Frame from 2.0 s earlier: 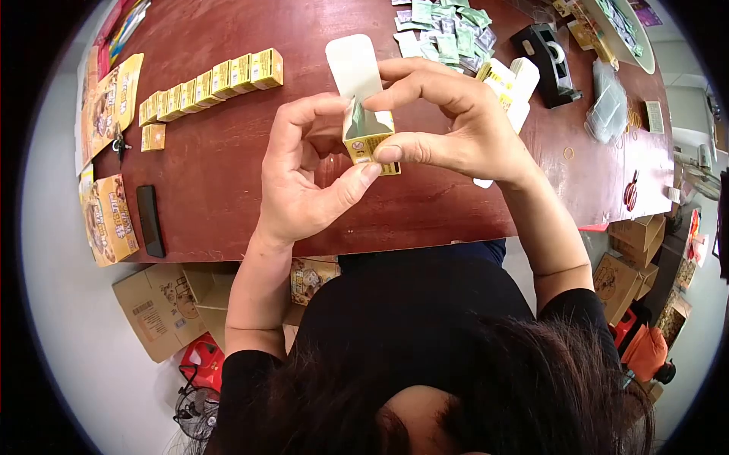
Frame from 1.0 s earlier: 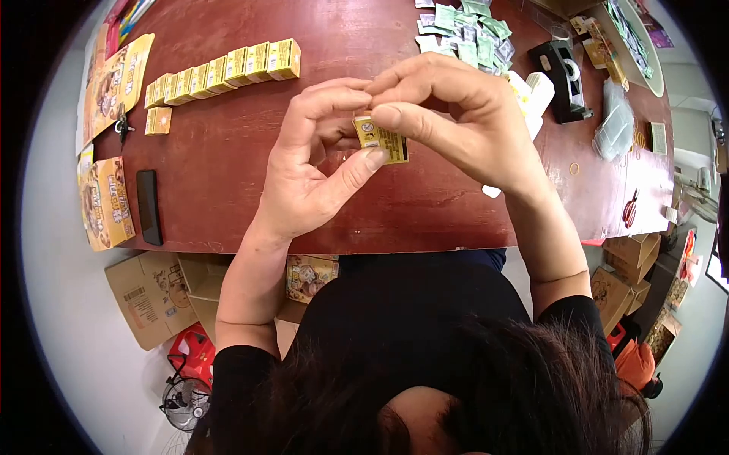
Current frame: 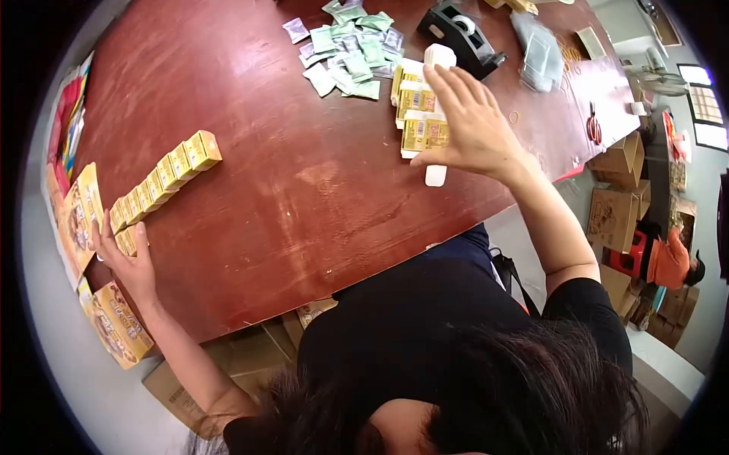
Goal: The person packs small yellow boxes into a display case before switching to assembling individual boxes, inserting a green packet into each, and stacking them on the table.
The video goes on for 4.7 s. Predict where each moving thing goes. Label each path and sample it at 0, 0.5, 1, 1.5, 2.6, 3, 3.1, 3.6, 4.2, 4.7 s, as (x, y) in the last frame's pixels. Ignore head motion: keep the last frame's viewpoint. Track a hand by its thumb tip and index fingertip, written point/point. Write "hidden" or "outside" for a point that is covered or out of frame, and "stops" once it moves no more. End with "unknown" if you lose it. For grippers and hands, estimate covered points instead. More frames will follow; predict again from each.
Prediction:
small yellow box: (425, 135) (400, 157) (379, 166) (353, 185) (300, 177) (249, 171) (245, 171) (275, 170) (301, 192) (291, 185)
green packet: (319, 78) (319, 78) (319, 78) (319, 78) (319, 78) (305, 79) (286, 96) (280, 175) hidden hidden
left hand: (136, 224)/(109, 210) (373, 177)/(380, 136) (384, 201)/(363, 149) (356, 202)/(331, 156) (305, 194)/(272, 150) (253, 183)/(233, 162) (253, 181)/(229, 161) (295, 187)/(253, 157) (310, 207)/(288, 173) (299, 202)/(252, 164)
right hand: (417, 151)/(428, 68) (392, 196)/(391, 115) (382, 217)/(364, 127) (369, 195)/(350, 150) (316, 140)/(297, 114) (319, 78)/(308, 78) (306, 96)/(295, 95) (295, 180)/(276, 131) (315, 202)/(292, 159) (303, 200)/(295, 168)

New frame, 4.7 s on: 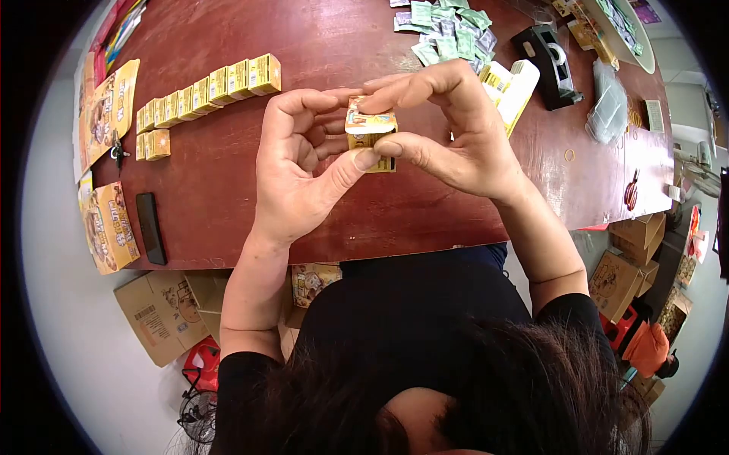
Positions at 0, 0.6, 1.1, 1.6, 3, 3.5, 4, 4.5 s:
small yellow box: (371, 134) (359, 149) (333, 159) (333, 194) (169, 138) stops
small yellow box: (480, 131) (480, 131) (480, 131) (480, 131) (480, 131) (487, 113) (443, 154) (425, 163)
left hand: (374, 155)/(337, 98) (354, 158)/(332, 114) (328, 166)/(312, 125) (258, 164)/(255, 158) (161, 145)/(142, 111) (412, 131)/(409, 88) (443, 185)/(436, 115) (415, 179)/(418, 144)
right hand: (384, 153)/(387, 118) (361, 160)/(356, 106) (339, 196)/(325, 125) (337, 202)/(299, 160) (492, 122)/(528, 70) (474, 145)/(501, 92) (444, 213)/(452, 94) (437, 176)/(429, 133)

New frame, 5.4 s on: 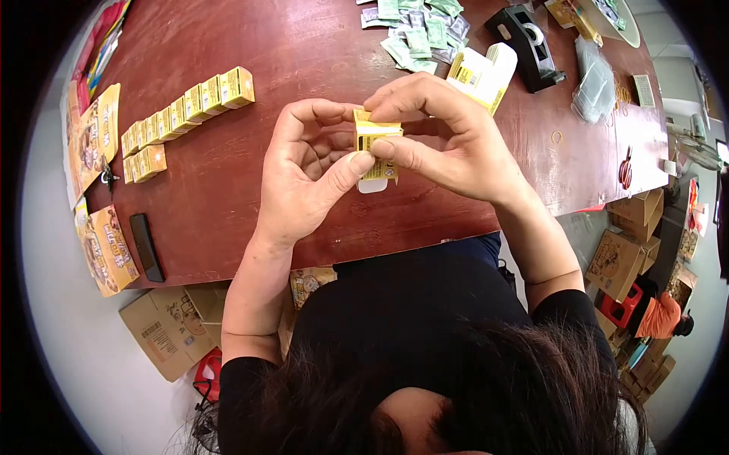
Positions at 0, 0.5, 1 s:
small yellow box: (377, 148) (331, 123) (306, 117)
green packet: (396, 50) (396, 50) (349, 68)
left hand: (369, 155)/(342, 109) (329, 139)/(317, 96) (313, 133)/(284, 100)
right hand: (380, 142)/(382, 123) (390, 60)/(388, 36) (366, 77)/(379, 68)

